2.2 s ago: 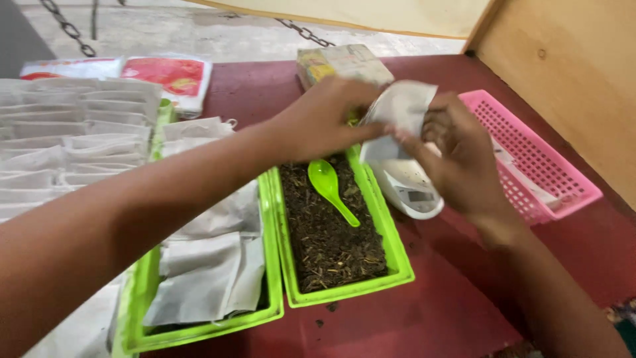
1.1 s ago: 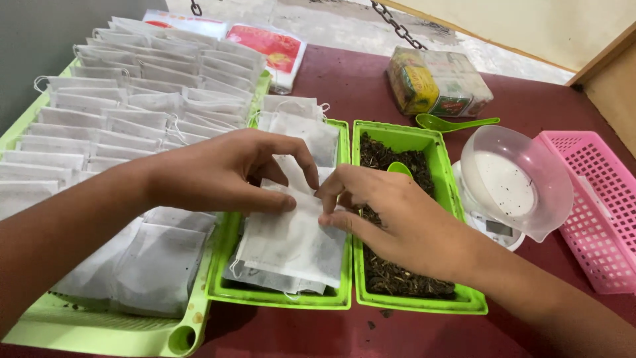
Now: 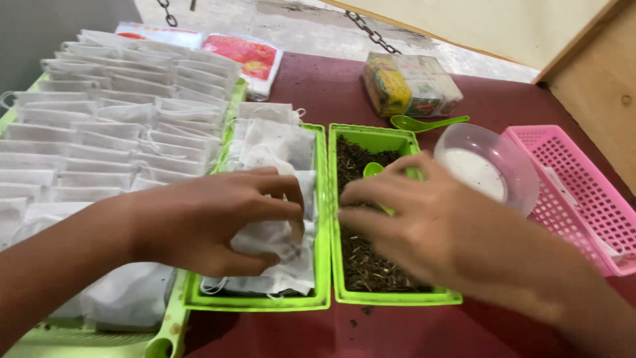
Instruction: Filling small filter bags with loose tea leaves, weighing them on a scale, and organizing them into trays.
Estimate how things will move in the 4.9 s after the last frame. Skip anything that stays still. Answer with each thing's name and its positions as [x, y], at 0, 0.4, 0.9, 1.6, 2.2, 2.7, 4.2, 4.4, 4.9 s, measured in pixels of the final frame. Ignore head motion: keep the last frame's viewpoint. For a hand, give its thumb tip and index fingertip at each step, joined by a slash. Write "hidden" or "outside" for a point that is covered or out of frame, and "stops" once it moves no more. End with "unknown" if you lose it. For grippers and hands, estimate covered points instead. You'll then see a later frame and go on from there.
white drawstring filter bag: hidden hidden hidden [584, 174] [573, 156] [570, 103] [415, 181] [411, 178] [403, 184]
empty white filter bag: hidden hidden hidden [596, 200] [579, 184] [602, 191] [574, 172] stops
left hand: [276, 265]/[299, 243] [398, 210]/[420, 194] [595, 183]/[571, 177] [561, 169]/[561, 163] [567, 138]/[569, 140] [564, 86]/[558, 81] [412, 189]/[397, 189] [413, 188]/[393, 183] [377, 194]/[406, 158]
right hand: [369, 246]/[339, 216] [616, 137]/[601, 140] [591, 204]/[593, 215] [628, 175]/outside [588, 193]/[617, 199] [598, 174]/[601, 142] [448, 200]/[464, 191] [438, 194]/[448, 189] [441, 194]/[435, 199]

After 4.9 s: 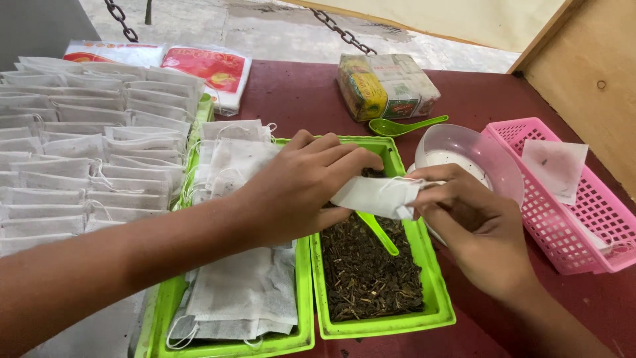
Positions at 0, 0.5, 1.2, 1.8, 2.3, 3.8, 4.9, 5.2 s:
white drawstring filter bag: [376, 196] [377, 186] [359, 164] [348, 193] [350, 192] [307, 217] [291, 196] [292, 193]
green plastic spoon: [375, 228] [375, 228] [375, 228] [375, 228] [390, 199] [378, 184] [378, 166] [385, 155]
left hand: [350, 208]/[376, 169] [358, 220]/[385, 142] [381, 164]/[347, 160] [375, 179]/[353, 150] [371, 183]/[373, 165] [311, 251]/[313, 225] [256, 224]/[341, 198] [242, 190]/[337, 199]
right hand: [416, 204]/[410, 211] [409, 210]/[410, 201] [394, 221]/[391, 222] [374, 250]/[385, 221] [406, 216]/[402, 211] [415, 197]/[406, 186] [412, 203]/[405, 180] [407, 199]/[407, 185]

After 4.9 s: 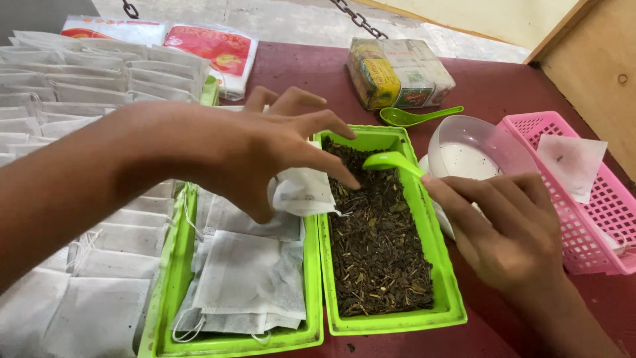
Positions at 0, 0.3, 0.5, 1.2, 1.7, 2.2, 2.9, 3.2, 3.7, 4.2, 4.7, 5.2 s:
white drawstring filter bag: [303, 191] [304, 187] [311, 190] [350, 183] [351, 186] [347, 184] [349, 181] [349, 182] [349, 181] [348, 180] [350, 185] [352, 186]
green plastic spoon: [397, 162] [405, 150] [390, 156] [399, 192] [399, 212] [396, 213] [432, 193] [435, 193] [436, 179] [432, 187] [432, 195] [432, 196]
left hand: [266, 219]/[355, 194] [251, 183]/[351, 195] [283, 202]/[336, 206] [356, 209]/[374, 142] [356, 205]/[369, 147] [359, 203]/[364, 148] [360, 210]/[363, 150] [361, 209]/[364, 154] [361, 206]/[367, 151] [362, 204]/[368, 149] [358, 211]/[375, 151] [369, 205]/[377, 153]
right hand: [434, 203]/[426, 177] [427, 198]/[428, 183] [423, 197]/[413, 176] [445, 189]/[428, 185] [441, 195]/[427, 201] [434, 191]/[420, 197] [505, 160]/[484, 174] [510, 162]/[487, 174] [511, 153]/[488, 157] [500, 156]/[479, 165] [494, 162]/[477, 170] [494, 160]/[476, 170]

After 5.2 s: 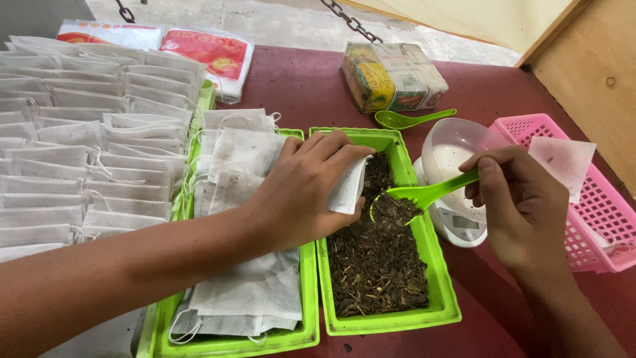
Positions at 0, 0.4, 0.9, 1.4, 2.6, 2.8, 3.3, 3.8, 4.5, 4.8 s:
white drawstring filter bag: [346, 186] [345, 187] [349, 195] [349, 197] [348, 163] [338, 172] [378, 216] [422, 158] [429, 167] [422, 174]
green plastic spoon: [424, 195] [428, 192] [415, 194] [404, 190] [447, 152] [402, 184] [383, 196] [361, 209] stops
left hand: [363, 205]/[371, 153] [358, 216]/[369, 154] [359, 233]/[376, 167] [367, 226]/[383, 171] [368, 180]/[386, 114] [361, 178]/[388, 122] [405, 205]/[477, 170] [403, 209]/[407, 197] [403, 207]/[385, 201] [402, 202]/[391, 196]
right hand: [485, 160]/[468, 169] [500, 156]/[478, 168] [479, 162]/[462, 167] [458, 181]/[448, 171] [481, 189]/[490, 213] [423, 207]/[436, 219] [395, 244]/[397, 213] [438, 196]/[448, 177] [414, 208]/[421, 173] [416, 210]/[416, 179]

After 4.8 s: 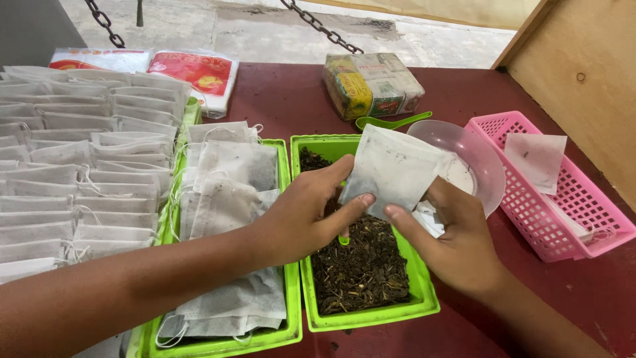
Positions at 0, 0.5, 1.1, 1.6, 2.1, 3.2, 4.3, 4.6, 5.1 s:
white drawstring filter bag: [392, 174] [388, 179] [391, 181] [403, 183] [432, 175] [458, 134] [456, 163] [448, 168] [449, 170]
left hand: [373, 200]/[363, 196] [371, 198]/[373, 179] [370, 202]/[359, 192] [373, 209]/[358, 201] [370, 215]/[368, 196] [357, 210]/[354, 209] [446, 154]/[442, 123] [444, 148]/[439, 136] [450, 149]/[430, 160]
right hand: [390, 208]/[388, 179] [393, 205]/[391, 193] [389, 209]/[398, 211] [396, 206]/[418, 226] [428, 201]/[435, 195] [453, 164]/[471, 166] [472, 169]/[474, 154] [463, 164]/[480, 123] [444, 180]/[453, 177]

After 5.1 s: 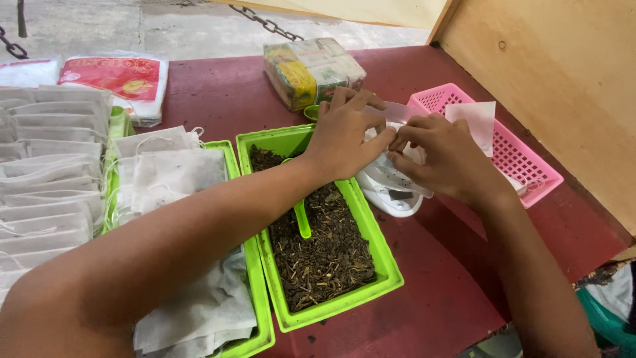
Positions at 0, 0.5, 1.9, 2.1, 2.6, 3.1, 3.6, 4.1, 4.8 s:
left hand: [393, 129]/[377, 142] [393, 130]/[378, 144] [393, 128]/[384, 119] [393, 129]/[383, 123] [392, 131]/[378, 129] stops
right hand: [393, 159]/[400, 156] [392, 156]/[387, 149] [420, 120]/[421, 119] [418, 128]/[415, 125] [428, 130]/[418, 143] [429, 132]/[421, 147] [433, 132]/[422, 147] [450, 137]/[424, 152] [447, 133]/[419, 148]

